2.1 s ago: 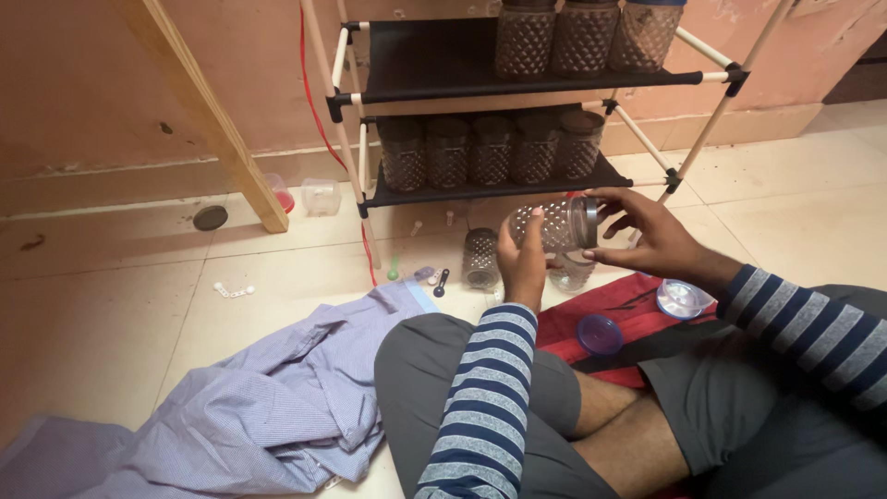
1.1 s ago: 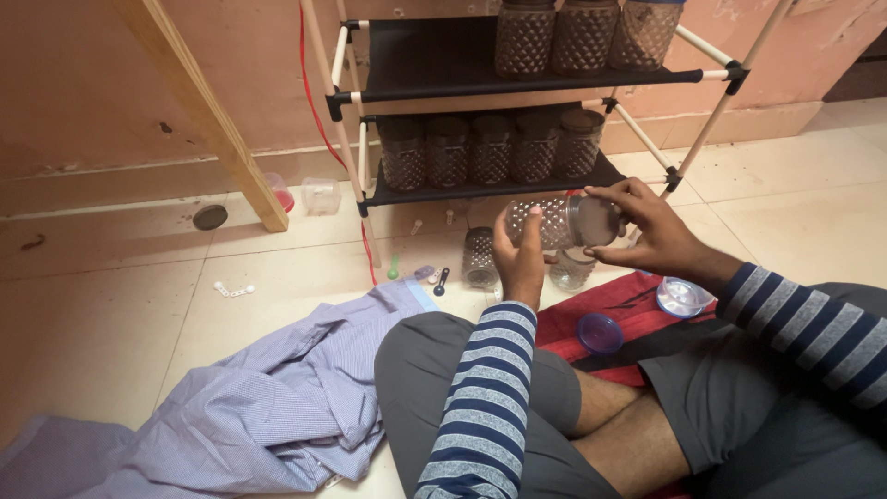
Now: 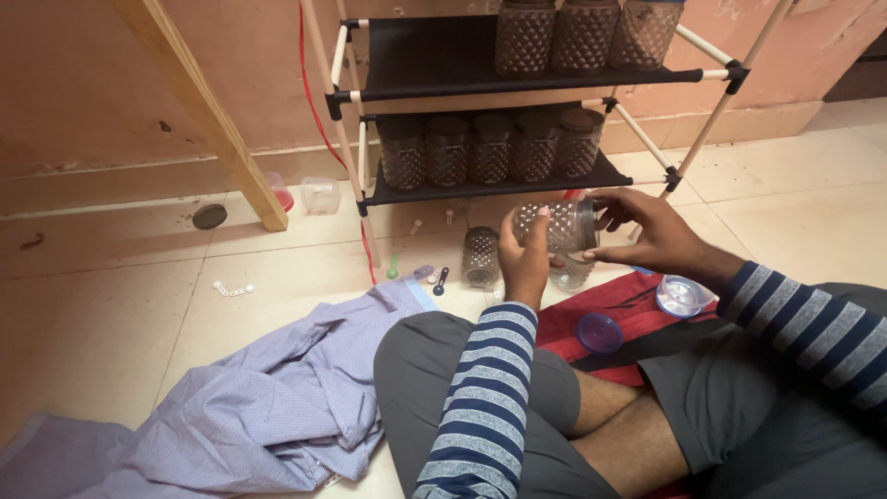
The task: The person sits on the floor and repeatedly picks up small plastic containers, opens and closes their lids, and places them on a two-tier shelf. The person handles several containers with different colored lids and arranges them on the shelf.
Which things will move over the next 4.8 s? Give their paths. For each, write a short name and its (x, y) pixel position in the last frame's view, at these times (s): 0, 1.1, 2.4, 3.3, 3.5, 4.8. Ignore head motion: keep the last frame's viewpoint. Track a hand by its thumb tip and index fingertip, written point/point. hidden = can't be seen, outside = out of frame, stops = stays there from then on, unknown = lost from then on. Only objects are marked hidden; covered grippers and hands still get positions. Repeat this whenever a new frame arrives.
diamond-textured smoky jar: (552, 226) (558, 221) (555, 227) (575, 221) (592, 232) (560, 208)
dark gray screw lid: (588, 225) (595, 219) (590, 222) (611, 187) (621, 183) (605, 216)
left hand: (543, 210)/(524, 202) (554, 212)/(524, 197) (546, 208)/(528, 206) (571, 214)/(542, 217) (601, 245)/(562, 223) (576, 211)/(558, 195)
right hand: (593, 259)/(589, 197) (597, 257)/(597, 196) (597, 257)/(593, 193) (617, 217)/(612, 172) (622, 209)/(620, 168) (595, 233)/(587, 220)

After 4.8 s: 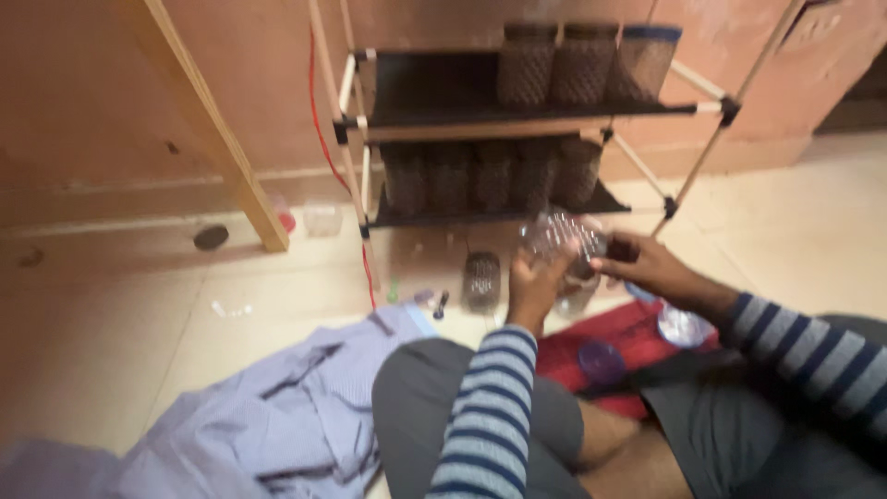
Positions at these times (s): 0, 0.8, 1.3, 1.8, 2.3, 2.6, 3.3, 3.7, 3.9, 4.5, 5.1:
diamond-textured smoky jar: (561, 241) (567, 251) (587, 263) (568, 257) (568, 258) (572, 258) (565, 255) (574, 258) (573, 257) (605, 264) (460, 72)
dark gray screw lid: (604, 249) (598, 230) (616, 248) (607, 252) (608, 253) (612, 258) (603, 248) (612, 253) (610, 252) (600, 230) (458, 39)
left hand: (576, 244)/(559, 228) (594, 276)/(545, 226) (605, 291)/(565, 230) (574, 250)/(548, 240) (570, 248)/(549, 242) (580, 255)/(550, 236) (567, 245)/(548, 241) (572, 247)/(567, 244) (571, 245)/(568, 243) (619, 283)/(597, 257) (501, 86)/(427, 71)
right hand: (595, 266)/(588, 253) (603, 260)/(597, 211) (627, 278)/(601, 227) (614, 282)/(596, 226) (612, 284)/(600, 229) (614, 282)/(602, 239) (616, 288)/(600, 216) (618, 283)/(606, 226) (616, 279)/(607, 227) (637, 231)/(617, 207) (623, 239)/(606, 216)

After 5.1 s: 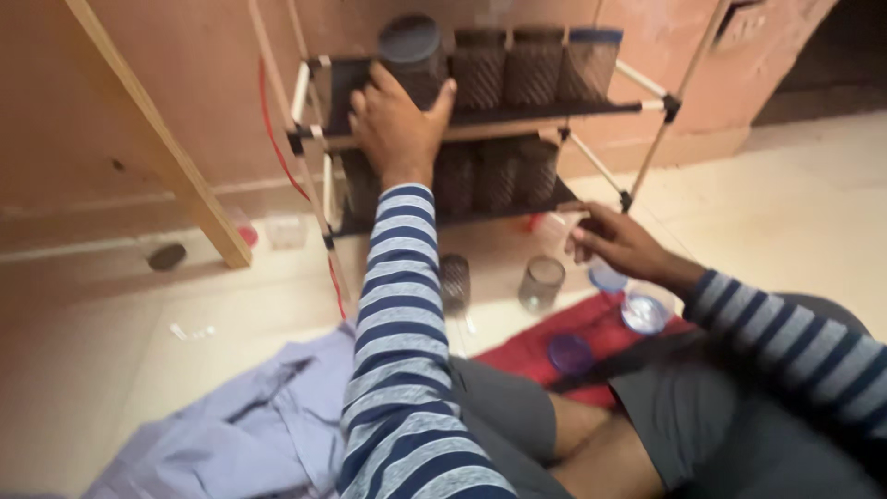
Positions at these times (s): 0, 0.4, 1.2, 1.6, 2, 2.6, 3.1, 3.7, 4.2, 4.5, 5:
diamond-textured smoky jar: (413, 72) (429, 54) (431, 93) stops
dark gray screw lid: (409, 39) (424, 32) (432, 43) stops
open smoky textured jar: (541, 284) (541, 284) (541, 284) (541, 284) (542, 288) (541, 292) (538, 288) (523, 288) (507, 300) (506, 319) (506, 319)
dark blue round lid: (570, 353) (570, 353) (570, 353) (570, 353) (560, 355) (552, 277) (547, 274) (566, 312) (565, 327) stops
smooth clear plastic container: (608, 270) (608, 270) (608, 270) (608, 270) (608, 270) (608, 270) (608, 270) (608, 270) (606, 268) (570, 279) (536, 258)
light blue round lid: (608, 279) (608, 279) (608, 279) (608, 279) (608, 279) (608, 279) (608, 279) (608, 279) (608, 279) (563, 292) (559, 293)
left hand: (451, 85)/(378, 71) (454, 80)/(397, 72) (525, 229)/(507, 248) (534, 302)/(510, 286) (537, 313)/(517, 295) (534, 293)/(510, 284) (541, 310)/(508, 280) (537, 308)/(499, 275) (519, 323)/(492, 272) (535, 321)/(493, 272) (564, 284)/(526, 244)
right hand: (576, 233)/(560, 212) (576, 242)/(558, 220) (570, 241)/(561, 245) (564, 296)/(565, 275) (572, 379)/(548, 335) (557, 298)/(538, 254) (546, 299)/(534, 260) (559, 315)/(556, 273) (607, 284)/(613, 281) (580, 295)/(584, 287) (565, 259)/(550, 248)

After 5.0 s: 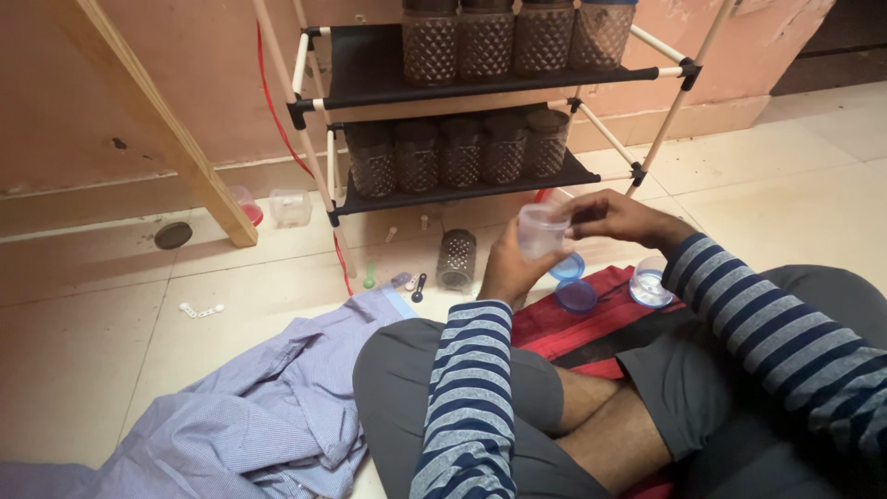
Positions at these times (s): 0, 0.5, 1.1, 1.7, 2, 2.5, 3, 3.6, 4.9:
smooth clear plastic container: (542, 231) (528, 234) (526, 235) (524, 226) (518, 231) (533, 242) (537, 239) (552, 228) (360, 47)
light blue round lid: (567, 266) (560, 267) (562, 216) (536, 204) (544, 226) (561, 235) (565, 230) (567, 204) (356, 22)
left hand: (572, 257)/(532, 217) (551, 249)/(515, 219) (547, 255)/(511, 215) (542, 241)/(509, 215) (533, 236)/(515, 217) (550, 232)/(535, 228) (550, 228)/(539, 220) (557, 242)/(546, 218) (387, 59)/(324, 10)
right hand: (573, 231)/(557, 220) (560, 285)/(557, 249) (556, 230)/(561, 202) (554, 216)/(538, 192) (554, 232)/(530, 203) (575, 257)/(547, 205) (569, 260)/(549, 202) (579, 226)/(563, 196) (619, 214)/(607, 191)

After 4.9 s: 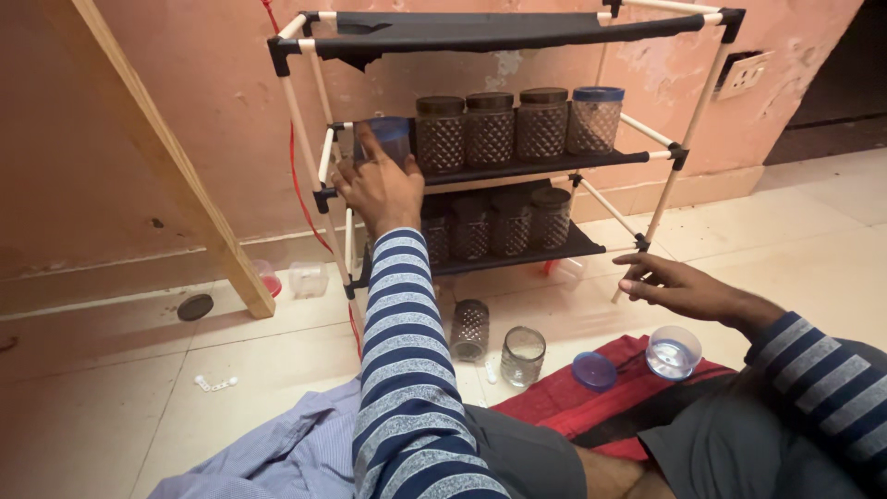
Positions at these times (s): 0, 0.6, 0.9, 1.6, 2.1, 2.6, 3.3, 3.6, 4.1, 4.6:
diamond-textured smoky jar: (470, 326) (474, 323) (476, 321) (490, 280) (564, 308) (564, 312) (555, 309) (554, 311) (558, 316) (554, 318)
dark gray screw lid: (467, 352) hidden hidden (512, 274) (601, 305) (595, 306) (612, 290) (616, 286) (588, 314) (583, 316)
left hand: (409, 157)/(357, 121) (490, 253)/(481, 274) (489, 316)/(461, 316) (495, 285)/(461, 283) (553, 300)/(547, 275) (531, 293)/(537, 294) (516, 289)/(555, 297) (514, 287)/(551, 291) (526, 295)/(541, 300) (520, 292)/(536, 304)
right hand: (628, 290)/(615, 268) (626, 300)/(613, 280) (621, 321)/(607, 298) (640, 262)/(638, 251) (596, 314)/(581, 283) (593, 331)/(579, 285) (609, 324)/(597, 259) (614, 322)/(604, 254) (592, 352)/(577, 287) (583, 354)/(572, 291)

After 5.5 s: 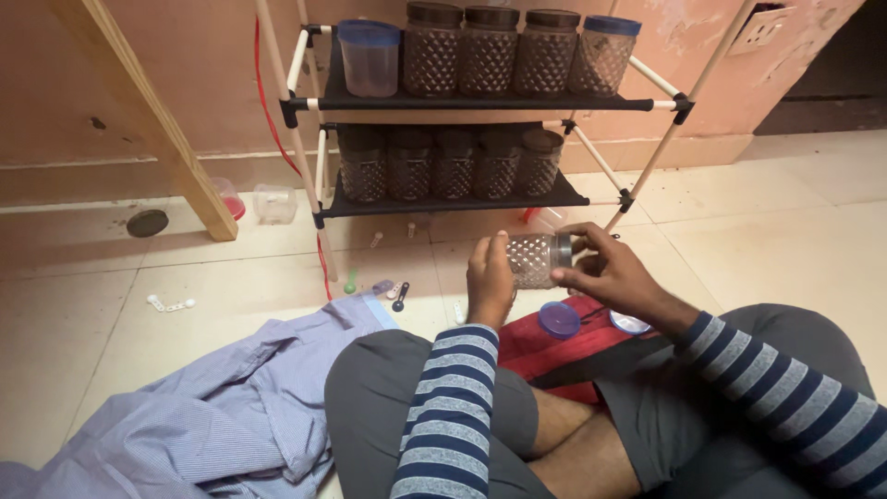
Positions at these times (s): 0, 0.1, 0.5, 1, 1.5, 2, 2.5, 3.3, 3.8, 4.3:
diamond-textured smoky jar: (531, 261) (530, 262) (532, 263) (534, 260) (537, 264) (540, 263) (538, 256) (536, 253) (537, 253) (525, 242)
dark gray screw lid: (563, 258) (562, 261) (562, 262) (567, 258) (569, 264) (571, 264) (570, 257) (569, 254) (571, 250) (616, 217)
left hand: (499, 234)/(510, 245) (497, 231)/(511, 246) (500, 238)/(514, 254) (503, 229)/(514, 243) (506, 233)/(518, 248) (512, 232)/(521, 239) (508, 229)/(515, 234) (506, 228)/(516, 233) (504, 229)/(516, 234) (482, 227)/(499, 215)
right hand: (559, 276)/(561, 238) (556, 291)/(556, 232) (565, 297)/(555, 231) (578, 253)/(565, 241) (569, 270)/(569, 257) (570, 287)/(573, 247) (570, 281)/(566, 236) (573, 256)/(561, 253) (565, 270)/(563, 230) (614, 215)/(615, 191)

